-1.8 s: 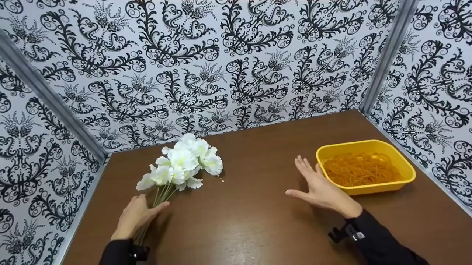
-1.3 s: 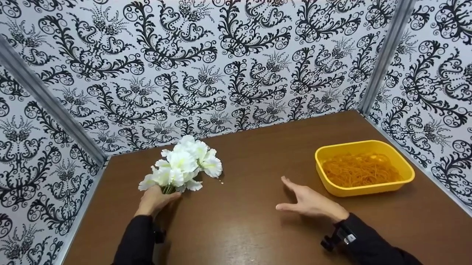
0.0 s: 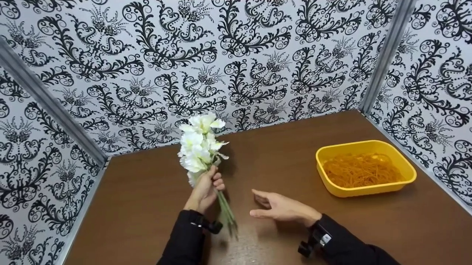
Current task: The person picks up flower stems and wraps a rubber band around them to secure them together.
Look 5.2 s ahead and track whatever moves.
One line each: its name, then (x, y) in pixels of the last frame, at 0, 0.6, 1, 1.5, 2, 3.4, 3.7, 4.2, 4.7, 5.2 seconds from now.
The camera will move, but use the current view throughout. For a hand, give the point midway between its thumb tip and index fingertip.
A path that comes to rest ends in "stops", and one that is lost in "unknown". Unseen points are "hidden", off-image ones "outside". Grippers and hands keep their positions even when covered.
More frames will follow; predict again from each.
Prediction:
bunch of white flowers: (204, 160) (232, 158) (227, 161) (218, 166) (212, 165) (209, 164) stops
orange rubber band: hidden hidden hidden hidden hidden hidden hidden hidden (291, 181) (271, 210)
left hand: (217, 169) (242, 167) (243, 169) (235, 174) (229, 174) (222, 170) stops
right hand: (253, 203) (248, 204) (253, 198) (250, 208) (251, 218) (333, 179) (334, 172) (327, 161) (295, 178) (278, 205)

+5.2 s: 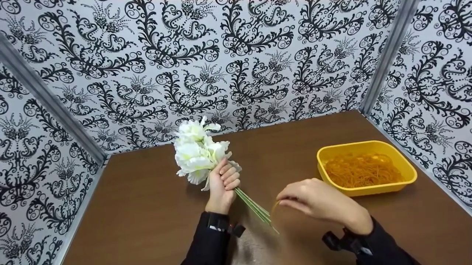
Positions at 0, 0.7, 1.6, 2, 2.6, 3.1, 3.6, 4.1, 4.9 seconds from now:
bunch of white flowers: (209, 162) (215, 161) (225, 161) (228, 159) (198, 164) (187, 171) (190, 167) (210, 161) (191, 170)
orange rubber band: (274, 210) (271, 209) (265, 202) (266, 194) (255, 197) (242, 207) (251, 203) (267, 189) (247, 201)
left hand: (225, 168) (231, 169) (243, 171) (245, 172) (216, 167) (207, 171) (213, 170) (229, 171) (213, 172)
right hand: (280, 205) (276, 205) (267, 198) (270, 186) (255, 206) (248, 236) (261, 218) (279, 182) (248, 221)

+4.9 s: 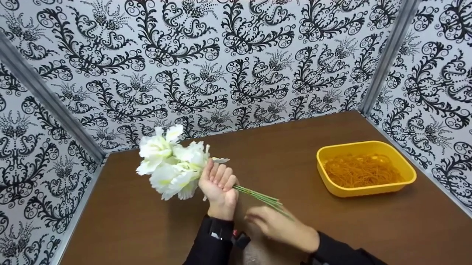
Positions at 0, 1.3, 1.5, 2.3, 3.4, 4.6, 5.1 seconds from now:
bunch of white flowers: (191, 169) (206, 155) (210, 156) (185, 168) (184, 159) (185, 165) (174, 171)
orange rubber band: (246, 200) (268, 193) (266, 194) (242, 198) (256, 197) (252, 197) (243, 204)
left hand: (213, 171) (230, 170) (231, 171) (208, 170) (212, 168) (209, 170) (196, 171)
right hand: (248, 221) (280, 183) (271, 184) (243, 221) (270, 202) (257, 197) (246, 227)

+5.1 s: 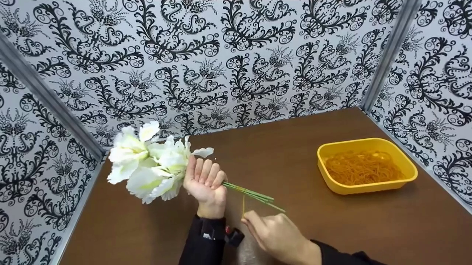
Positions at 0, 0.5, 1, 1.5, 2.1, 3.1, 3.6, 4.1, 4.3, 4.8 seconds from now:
bunch of white flowers: (173, 169) (173, 159) (166, 160) (171, 161) (185, 160) (200, 163) (213, 154) (227, 150) (226, 150) (224, 145)
orange rubber band: (243, 202) (247, 194) (251, 193) (252, 193) (253, 196) (254, 197) (253, 205) (253, 213) (252, 213) (253, 207)
left hand: (196, 169) (199, 165) (191, 165) (195, 164) (204, 163) (222, 167) (230, 166) (242, 169) (241, 168) (245, 164)
right hand: (246, 225) (266, 207) (274, 199) (268, 197) (263, 196) (259, 206) (258, 219) (256, 226) (257, 228) (258, 221)

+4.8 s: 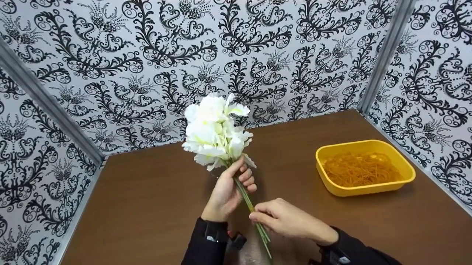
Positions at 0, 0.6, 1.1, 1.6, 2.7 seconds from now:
bunch of white flowers: (223, 148) (244, 140) (248, 146) (248, 155) (251, 166)
orange rubber band: (252, 210) (258, 197) (258, 197) (259, 202) (260, 210)
left hand: (244, 166) (256, 171) (257, 176) (257, 183) (257, 192)
right hand: (257, 224) (258, 210) (261, 210) (262, 213) (265, 221)

